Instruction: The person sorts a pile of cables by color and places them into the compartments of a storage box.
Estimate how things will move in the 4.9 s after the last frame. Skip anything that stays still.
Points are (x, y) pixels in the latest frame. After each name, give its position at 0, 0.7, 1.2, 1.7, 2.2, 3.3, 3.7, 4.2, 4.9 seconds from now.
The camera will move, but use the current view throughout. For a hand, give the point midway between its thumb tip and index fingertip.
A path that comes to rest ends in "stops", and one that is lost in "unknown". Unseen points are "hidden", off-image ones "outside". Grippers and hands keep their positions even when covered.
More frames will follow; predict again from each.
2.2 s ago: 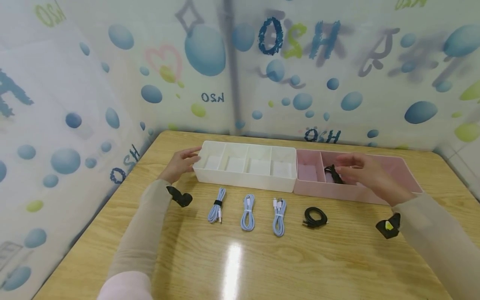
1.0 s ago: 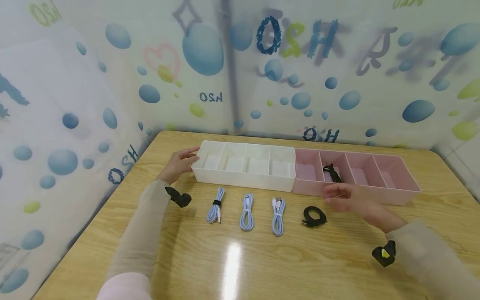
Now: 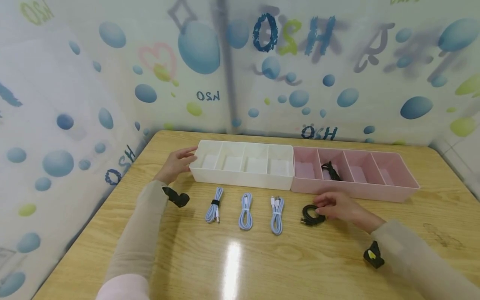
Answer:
black cable coiled in a ring: (313, 215) (314, 215) (314, 215) (314, 216) (316, 214) (316, 212) (315, 213) (317, 209) (314, 196)
right hand: (310, 207) (308, 209) (308, 208) (308, 208) (310, 206) (310, 204) (310, 205) (314, 202) (310, 188)

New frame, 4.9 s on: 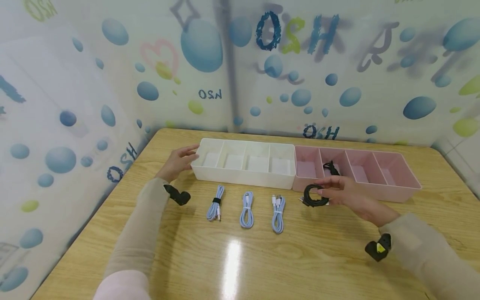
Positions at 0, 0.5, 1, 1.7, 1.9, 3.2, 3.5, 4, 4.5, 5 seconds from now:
black cable coiled in a ring: (316, 195) (315, 185) (314, 171) (312, 161) (312, 160) (310, 157) (309, 158) (307, 157) (305, 159) (303, 160)
right hand: (312, 188) (311, 177) (311, 163) (308, 154) (308, 154) (306, 153) (306, 153) (303, 153) (301, 153) (299, 155)

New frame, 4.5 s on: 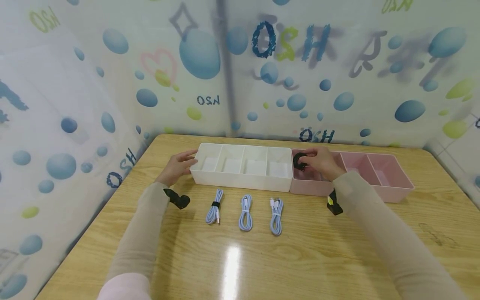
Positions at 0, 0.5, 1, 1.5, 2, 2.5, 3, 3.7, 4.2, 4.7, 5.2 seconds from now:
black cable coiled in a ring: (301, 161) (299, 163) (298, 165) (299, 172) stops
right hand: (298, 156) (296, 158) (294, 159) (294, 159) (293, 160) (296, 158) (298, 160) (297, 169) (288, 177) (282, 192) (280, 196)

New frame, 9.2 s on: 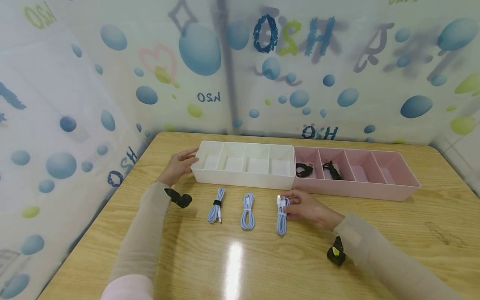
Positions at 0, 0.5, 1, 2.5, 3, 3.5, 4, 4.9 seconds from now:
light blue cable bundle with white tie: (282, 215) (283, 218) (284, 219) (280, 198) (277, 186) (277, 171) (279, 161) (283, 152)
right hand: (278, 202) (279, 205) (278, 205) (276, 184) (274, 172) (274, 157) (277, 147) (280, 139)

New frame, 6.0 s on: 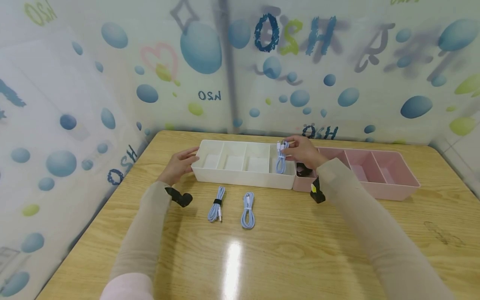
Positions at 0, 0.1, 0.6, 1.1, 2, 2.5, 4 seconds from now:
light blue cable bundle with white tie: (282, 157) (281, 158) (279, 158) (276, 159) (275, 161) (274, 161) (273, 166)
right hand: (279, 146) (278, 146) (275, 147) (273, 148) (270, 152) stops

